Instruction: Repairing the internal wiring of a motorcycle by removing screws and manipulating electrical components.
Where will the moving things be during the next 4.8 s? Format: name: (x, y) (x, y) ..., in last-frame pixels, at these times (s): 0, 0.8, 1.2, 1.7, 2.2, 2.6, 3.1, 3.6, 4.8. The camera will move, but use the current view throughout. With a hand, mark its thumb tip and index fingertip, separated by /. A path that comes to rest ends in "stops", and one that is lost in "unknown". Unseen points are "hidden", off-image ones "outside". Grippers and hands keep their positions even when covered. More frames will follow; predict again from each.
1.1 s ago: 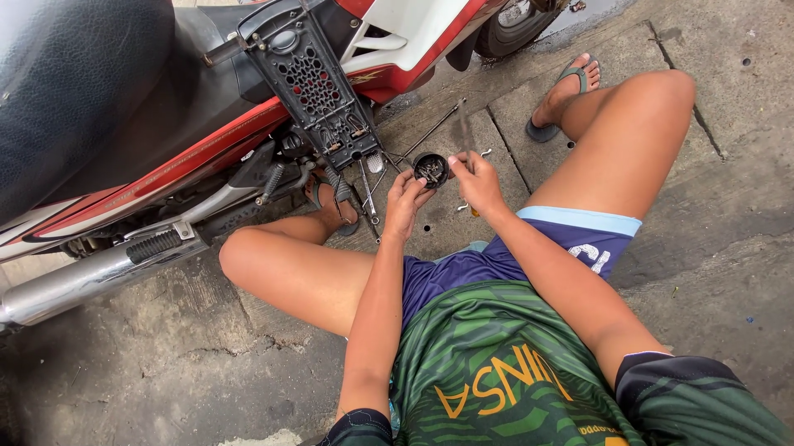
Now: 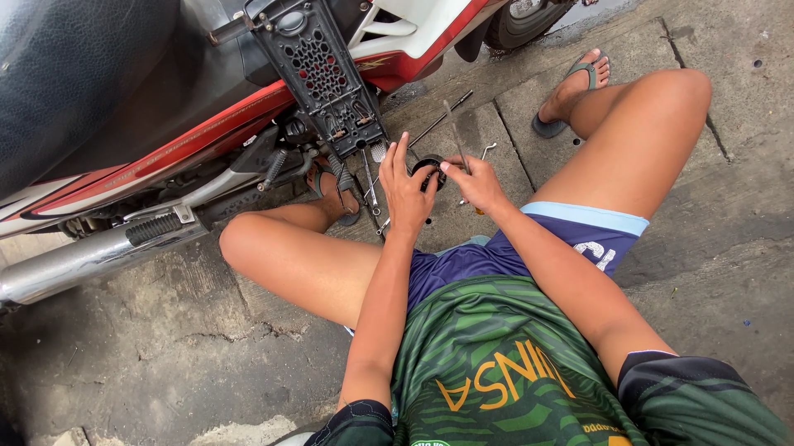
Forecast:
screwdriver with orange handle: (463, 156) (450, 167) (455, 160) (450, 165) stops
left hand: (436, 172)/(433, 169) (431, 183)/(427, 182) (404, 167)/(399, 165) (432, 180)/(431, 184) (429, 183)/(431, 189) (429, 193)/(433, 193) (427, 190)/(432, 192) (429, 185)/(430, 191) (436, 190)/(432, 193)
right hand: (445, 166)/(446, 163) (436, 173)/(441, 173) (441, 170)/(445, 171) (436, 175)/(445, 174) stops

